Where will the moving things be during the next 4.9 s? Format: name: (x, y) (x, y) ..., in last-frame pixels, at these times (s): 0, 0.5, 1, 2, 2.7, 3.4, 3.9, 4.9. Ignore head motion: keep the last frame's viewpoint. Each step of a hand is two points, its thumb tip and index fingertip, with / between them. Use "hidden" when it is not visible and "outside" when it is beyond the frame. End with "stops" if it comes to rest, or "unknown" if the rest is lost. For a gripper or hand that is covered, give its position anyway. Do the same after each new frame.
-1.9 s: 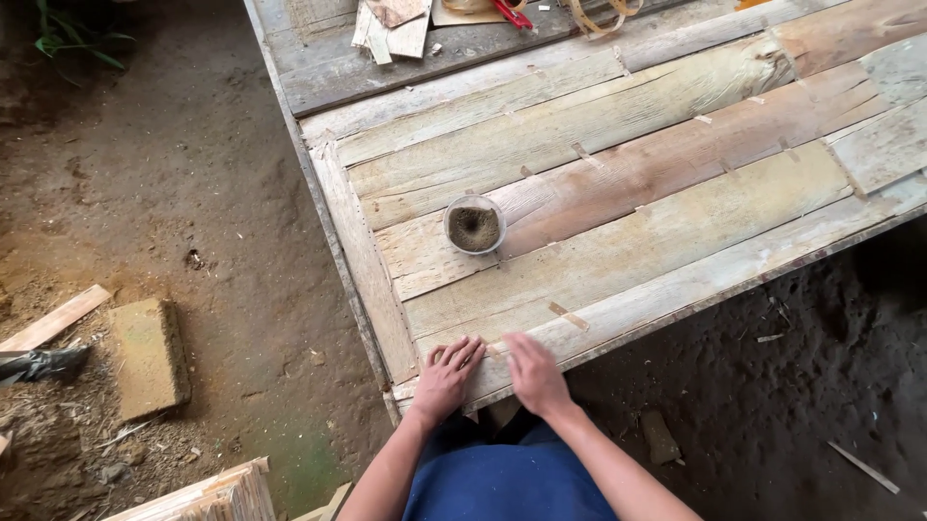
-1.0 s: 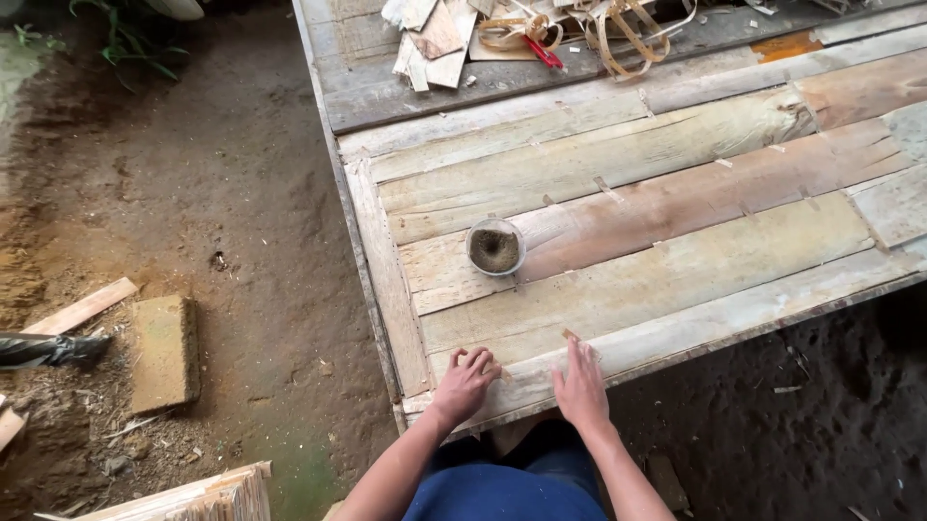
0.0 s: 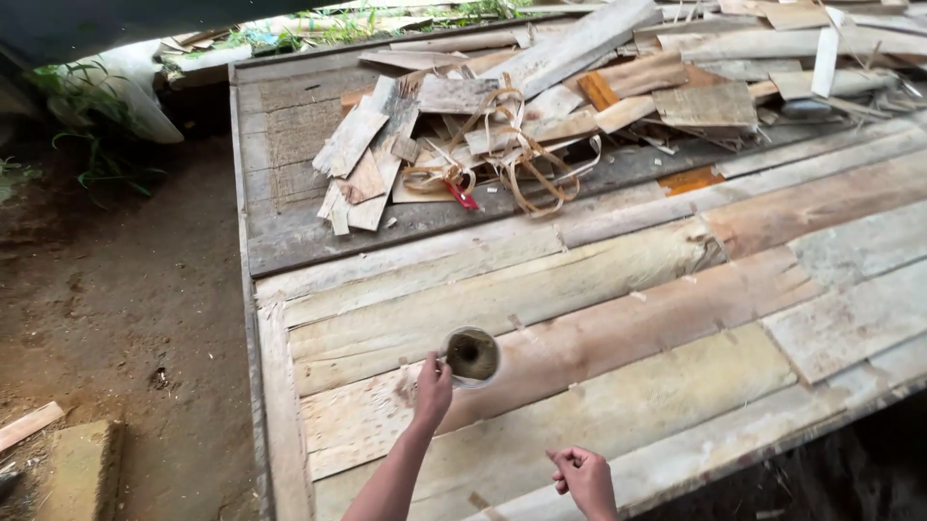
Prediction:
small plastic cup with brown sponge: (471, 356) (498, 334) stops
long brown paper tape strip: (521, 162) (521, 162) (521, 162) (509, 137) (585, 152) (664, 216) (655, 263) (675, 306)
left hand: (444, 365)/(447, 365) (454, 335)/(446, 312) (458, 313)/(455, 290) (460, 315)/(455, 290) (569, 234)/(561, 222) (532, 275)/(521, 264) (618, 313)/(620, 275) (490, 300)/(475, 283)
right hand: (550, 451)/(553, 468) (590, 300)/(596, 312) (572, 192)/(564, 190) (512, 135)/(510, 136) (614, 157)/(608, 156) (742, 178)/(734, 176) (724, 184)/(711, 181) (789, 218)/(780, 218)

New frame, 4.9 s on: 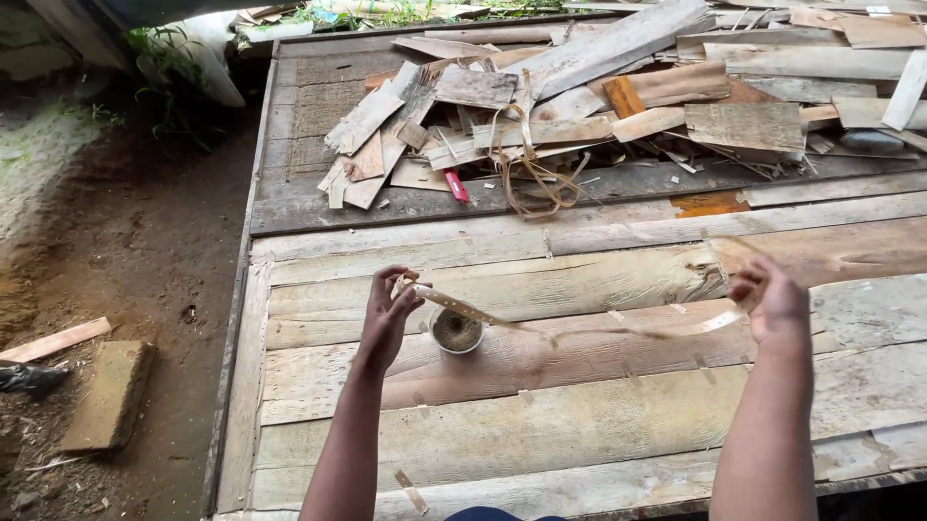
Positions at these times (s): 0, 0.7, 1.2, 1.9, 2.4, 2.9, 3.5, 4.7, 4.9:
small plastic cup with brown sponge: (456, 330) (456, 330) (456, 330) (456, 330) (456, 330) (456, 330) (456, 330) (452, 385) (471, 381)
long brown paper tape strip: (608, 331) (646, 275) (650, 279) (648, 280) (648, 280) (650, 284) (646, 282) (639, 307) (653, 300)
left hand: (413, 291)/(405, 273) (443, 288)/(436, 272) (447, 295)/(448, 276) (446, 315)/(443, 301) (437, 298)/(452, 281) (484, 305)/(497, 275) (445, 327)/(425, 307) (429, 385)/(434, 379) (449, 381)/(450, 373)
right hand: (758, 259)/(749, 258) (475, 341)/(471, 346) (530, 333)/(529, 343) (566, 336)/(564, 341) (579, 346)/(576, 331) (499, 355)/(513, 289) (582, 341)/(579, 335) (644, 380)/(639, 377) (647, 329)/(647, 336)

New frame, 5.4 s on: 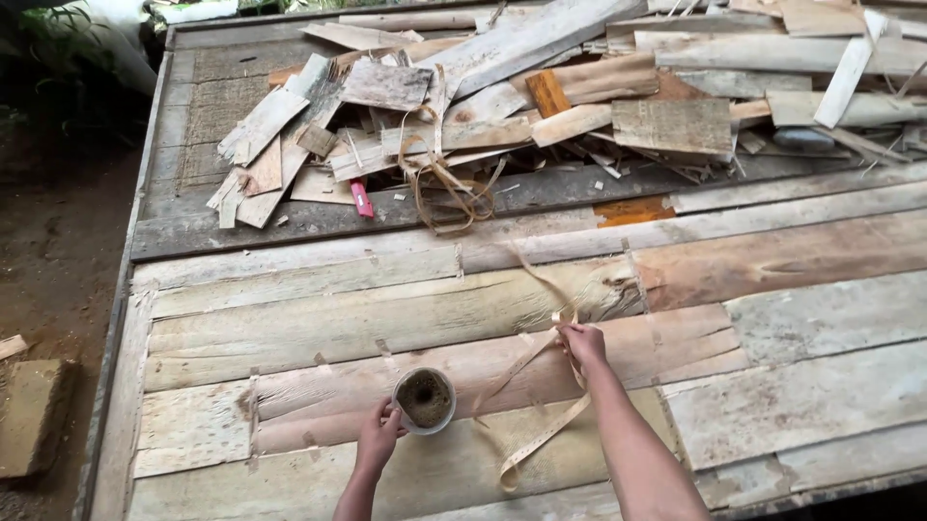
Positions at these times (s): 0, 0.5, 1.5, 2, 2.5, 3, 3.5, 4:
small plastic cup with brown sponge: (424, 399) (468, 395) (498, 402) (498, 402) (498, 402) (498, 402) (517, 423) (538, 415)
long brown paper tape strip: (558, 301) (640, 288) (509, 254) (539, 208) (543, 174) (608, 276) (617, 295) (613, 310)
left hand: (397, 409)/(400, 396) (445, 403)/(449, 391) (431, 267)/(419, 266) (443, 188)/(439, 188) (421, 169)/(427, 159) (489, 352)/(490, 349) (495, 410)/(499, 400) (516, 426)/(517, 405)
right hand: (558, 328)/(556, 325) (732, 271)/(735, 273) (493, 243)/(494, 244) (526, 144)/(525, 142) (543, 211)/(542, 216) (753, 369)/(748, 363) (849, 429)/(829, 432) (698, 449)/(681, 446)

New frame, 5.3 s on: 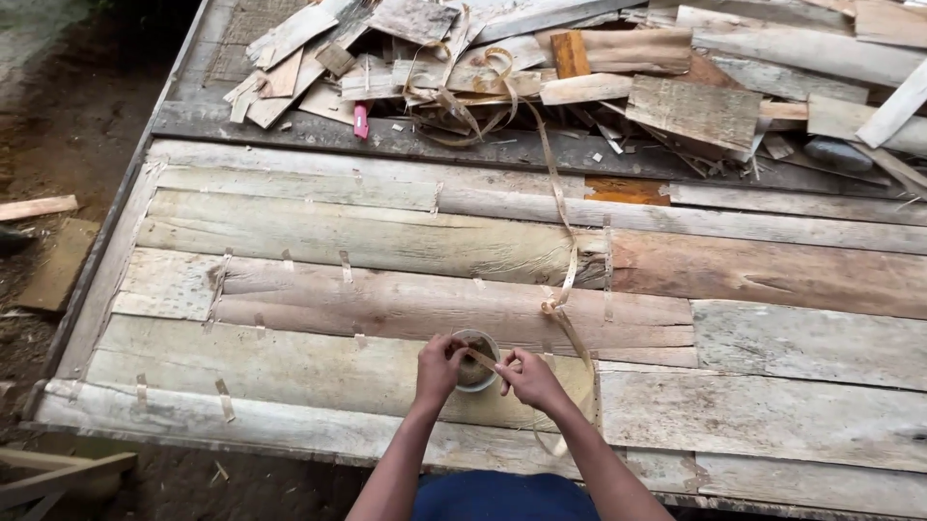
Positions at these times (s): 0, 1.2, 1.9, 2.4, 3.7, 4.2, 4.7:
small plastic cup with brown sponge: (472, 360) (472, 360) (472, 360) (435, 324) (482, 331) stops
long brown paper tape strip: (571, 268) (570, 264) (564, 263) (565, 267) (559, 193) (562, 196) (564, 205)
left hand: (466, 351)/(465, 348) (482, 402)/(474, 350) (475, 396)/(465, 339) (430, 366)/(451, 344) (498, 226)/(504, 212) (500, 235)/(513, 218) (511, 234)/(519, 212)
right hand: (501, 369)/(501, 371) (484, 365)/(488, 362) (505, 381)/(510, 372) (575, 362)/(580, 358) (545, 230)/(549, 234) (526, 219)/(528, 224) (524, 226)/(527, 229)

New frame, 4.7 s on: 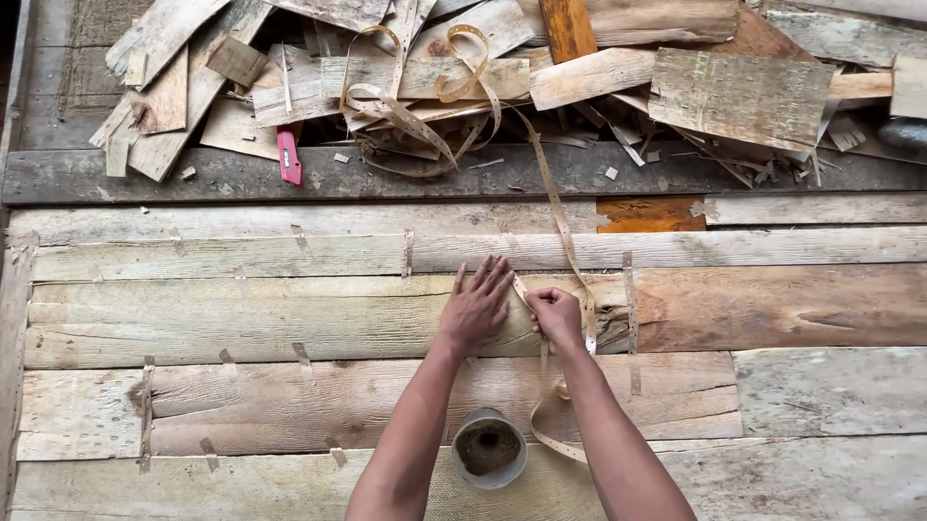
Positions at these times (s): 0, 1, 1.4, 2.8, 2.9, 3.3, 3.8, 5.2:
long brown paper tape strip: (574, 263) (572, 263) (574, 264) (602, 350) (605, 365) (604, 415) (601, 401) (728, 514)
left hand: (508, 305)/(516, 272) (506, 305)/(520, 280) (507, 310)/(523, 284) (574, 461)/(578, 457) (563, 476)/(570, 476) outside outside outside
right hand: (525, 297)/(528, 296) (523, 293)/(529, 291) (525, 294)/(523, 292) (585, 451)/(573, 452) (588, 464)/(570, 461) (610, 485)/(587, 487) (562, 416)/(577, 393) outside

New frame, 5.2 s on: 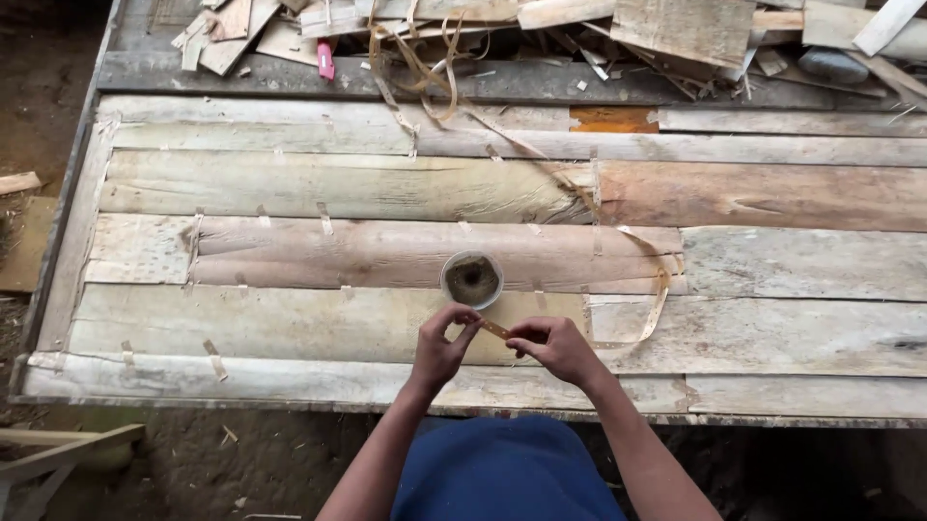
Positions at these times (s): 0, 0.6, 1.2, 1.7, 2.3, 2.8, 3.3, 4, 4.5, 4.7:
small plastic cup with brown sponge: (472, 281) (472, 281) (472, 281) (468, 284) (408, 329) (359, 315) stops
long brown paper tape strip: (637, 243) (627, 247) (597, 243) (585, 233) (562, 240) (486, 224) (484, 233) (499, 227) stops
left hand: (483, 322)/(480, 318) (326, 298)/(334, 287) (384, 365)/(390, 361) (437, 296)/(443, 285) (377, 339)/(386, 326) (232, 371)/(223, 349) (252, 378)/(253, 350) (319, 360)/(343, 308) (325, 347)/(341, 298) (323, 344)/(341, 297)
right hand: (511, 344)/(504, 335) (640, 372)/(645, 366) (553, 370)/(554, 360) (538, 375)/(540, 362) (444, 380)/(444, 384) (344, 370)/(353, 366) (345, 343)/(357, 340) (357, 328)/(361, 325) (353, 336)/(358, 330) (349, 352)/(358, 346)

